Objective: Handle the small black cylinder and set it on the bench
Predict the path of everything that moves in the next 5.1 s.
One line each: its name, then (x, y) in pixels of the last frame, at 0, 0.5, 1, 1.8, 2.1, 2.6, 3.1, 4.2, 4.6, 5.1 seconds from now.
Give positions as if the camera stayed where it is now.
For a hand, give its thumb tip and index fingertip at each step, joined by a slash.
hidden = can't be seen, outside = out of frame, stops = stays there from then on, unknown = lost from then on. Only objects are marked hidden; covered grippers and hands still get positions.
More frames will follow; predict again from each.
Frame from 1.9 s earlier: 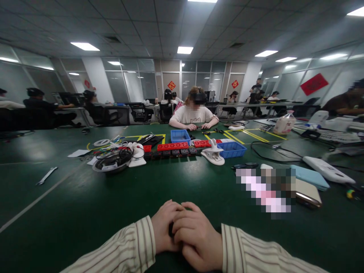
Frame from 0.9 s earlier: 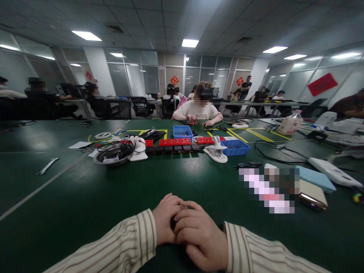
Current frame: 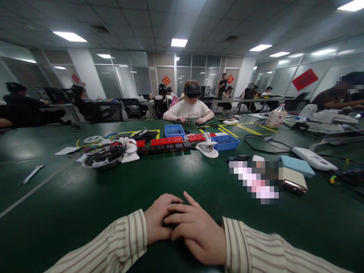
small black cylinder: (173, 224) (180, 217) (178, 225) (179, 218) (175, 221) (179, 218) (172, 219) (175, 220) (181, 218) (176, 220)
left hand: (178, 236)/(184, 208) (183, 236)/(179, 211) (181, 240)/(184, 208) (178, 235)/(183, 215) (179, 237)/(185, 206) (183, 236)/(183, 211) (181, 239)/(186, 198) (181, 237)/(183, 211) (186, 244)/(183, 204) (181, 237)/(183, 217)
right hand: (187, 238)/(172, 243) (168, 232)/(177, 210) (184, 237)/(172, 225) (172, 226)/(176, 216) (186, 236)/(172, 237) (170, 227)/(176, 212) (183, 235)/(172, 243) (187, 241)/(175, 238) (175, 222)/(177, 207) (186, 231)/(171, 229)

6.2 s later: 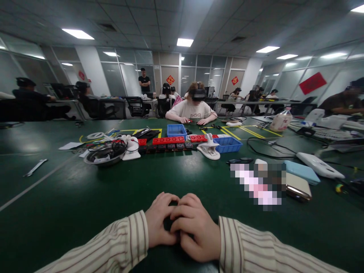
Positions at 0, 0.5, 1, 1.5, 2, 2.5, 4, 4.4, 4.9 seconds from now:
small black cylinder: (175, 223) (181, 219) (176, 223) (179, 219) (174, 222) (180, 221) (177, 229) (179, 221) (178, 221)
left hand: (176, 236)/(182, 219) (188, 251)/(180, 210) (177, 237)/(181, 219) (186, 244)/(181, 204) (177, 235)/(183, 217) (187, 248)/(182, 209) (177, 238)/(185, 212) (179, 239)/(181, 215) (183, 242)/(184, 208)
right hand: (183, 234)/(173, 235) (177, 216)/(180, 205) (183, 231)/(172, 225) (175, 219)/(177, 206) (183, 238)/(173, 238) (172, 221)/(178, 208) (181, 239)/(168, 231) (171, 229)/(176, 216) (168, 239)/(171, 212)

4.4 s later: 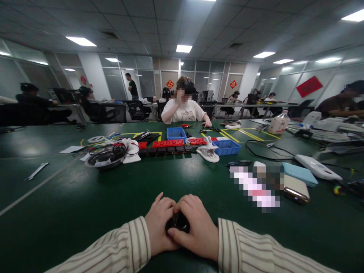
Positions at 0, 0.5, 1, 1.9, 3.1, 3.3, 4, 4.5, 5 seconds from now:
left hand: (179, 242)/(180, 218) (182, 245)/(183, 211) (180, 240)/(181, 216) (182, 243)/(181, 215) (182, 243)/(184, 208) (182, 236)/(182, 215) (180, 239)/(182, 219) stops
right hand: (171, 231)/(175, 219) (168, 241)/(171, 214) (171, 230)/(176, 217) (169, 233)/(176, 216) (178, 233)/(173, 213) (173, 226)/(176, 213) (176, 231)/(175, 221) (171, 228)/(176, 220) (172, 234)/(176, 222)

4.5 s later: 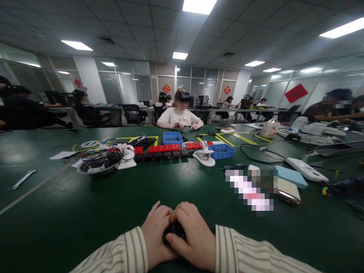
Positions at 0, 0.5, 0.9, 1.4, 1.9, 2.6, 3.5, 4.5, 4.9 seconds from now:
left hand: (177, 250)/(178, 228) (178, 250)/(181, 228) (178, 254)/(182, 223) (177, 252)/(183, 222) (175, 249)/(178, 228) (175, 245)/(180, 223) (174, 246)/(180, 224) (176, 249)/(181, 223) (175, 251)/(178, 228)
right hand: (168, 236)/(173, 227) (169, 242)/(173, 230) (166, 247)/(171, 227) (177, 246)/(168, 232) (170, 241)/(172, 229) (175, 246)/(170, 227) (176, 242)/(169, 227) (176, 243)/(168, 231) (171, 237)/(171, 229)

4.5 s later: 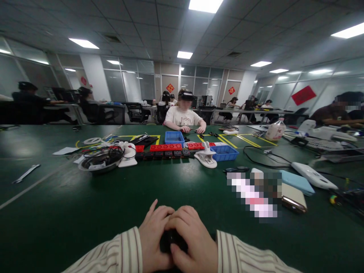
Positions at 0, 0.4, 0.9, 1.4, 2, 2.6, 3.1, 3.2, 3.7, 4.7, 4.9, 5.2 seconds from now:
left hand: (173, 252)/(180, 226) (173, 254)/(177, 231) (171, 249)/(177, 231) (172, 249)/(175, 231) (173, 252)/(179, 227) (177, 260)/(180, 218) (177, 262)/(180, 222) (179, 263)/(178, 223) (177, 259)/(177, 228) (175, 258)/(177, 228) (174, 258)/(179, 226) (174, 256)/(175, 234)
right hand: (173, 247)/(166, 234) (169, 241)/(169, 232) (170, 245)/(167, 233) (170, 243)/(167, 233) (169, 246)/(165, 230) (167, 245)/(169, 223) (168, 251)/(167, 230) (164, 248)/(172, 226) (166, 247)/(171, 231) (167, 244)/(173, 231) (173, 248)/(167, 235) (171, 243)/(172, 236)

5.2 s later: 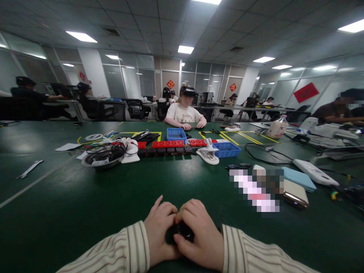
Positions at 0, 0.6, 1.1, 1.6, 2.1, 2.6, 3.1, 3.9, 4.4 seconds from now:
small black cylinder: (180, 233) (180, 236) (178, 241) (180, 238) (179, 234) (179, 233) (179, 233) stops
left hand: (180, 248)/(180, 228) (179, 250)/(184, 227) (179, 250)/(186, 226) (178, 249)/(184, 228) (180, 250)/(181, 228) (182, 253)/(183, 225) (180, 249)/(180, 225) (184, 253)/(181, 216) (182, 250)/(181, 219)
right hand: (178, 236)/(178, 229) (174, 243)/(174, 230) (179, 247)/(166, 235) (178, 247)/(173, 233) (173, 242)/(175, 229) (171, 244)/(175, 227) (174, 241)/(174, 224) (172, 247)/(175, 220) (173, 242)/(175, 218)

